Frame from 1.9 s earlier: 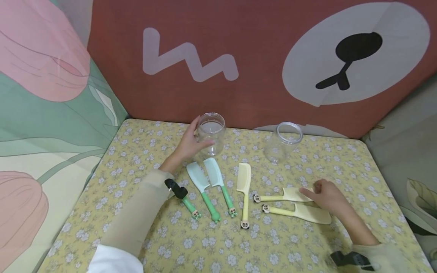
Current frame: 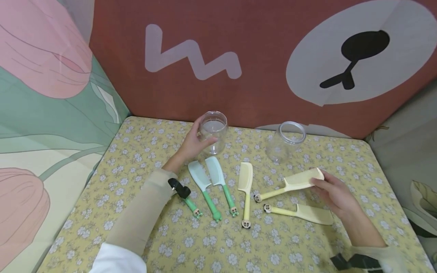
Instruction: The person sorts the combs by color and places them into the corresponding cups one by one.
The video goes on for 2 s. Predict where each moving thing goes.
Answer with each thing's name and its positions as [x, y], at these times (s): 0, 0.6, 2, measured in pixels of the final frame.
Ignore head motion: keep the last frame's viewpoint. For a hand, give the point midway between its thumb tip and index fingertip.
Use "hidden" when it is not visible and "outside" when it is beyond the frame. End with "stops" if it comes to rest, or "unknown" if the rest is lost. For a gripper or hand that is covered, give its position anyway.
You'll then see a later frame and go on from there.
yellow comb with panda handle: [287, 187] [284, 180] [251, 103]
right hand: [311, 173] [305, 162] [265, 68]

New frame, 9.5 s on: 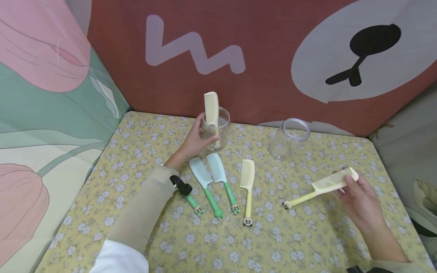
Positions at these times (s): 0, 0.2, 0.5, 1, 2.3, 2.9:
yellow comb with panda handle: hidden [317, 189] [318, 185] [319, 169] [275, 123] hidden

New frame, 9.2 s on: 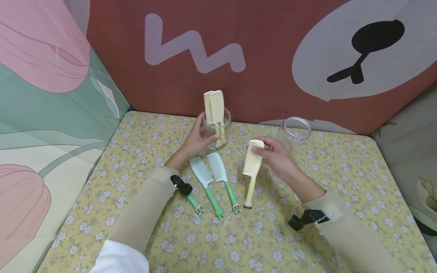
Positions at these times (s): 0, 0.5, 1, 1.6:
yellow comb with panda handle: [252, 175] [255, 164] [259, 137] hidden
right hand: [253, 145] [256, 138] [263, 108] unknown

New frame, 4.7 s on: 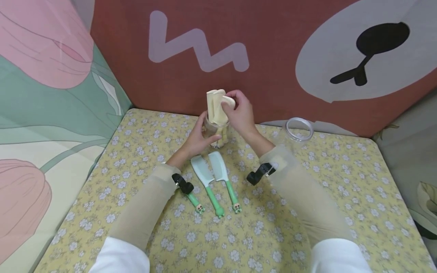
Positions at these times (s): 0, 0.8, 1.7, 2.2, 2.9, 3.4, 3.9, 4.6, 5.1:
right hand: [226, 99] [234, 111] [283, 133] [311, 131] [301, 137] [296, 137] stops

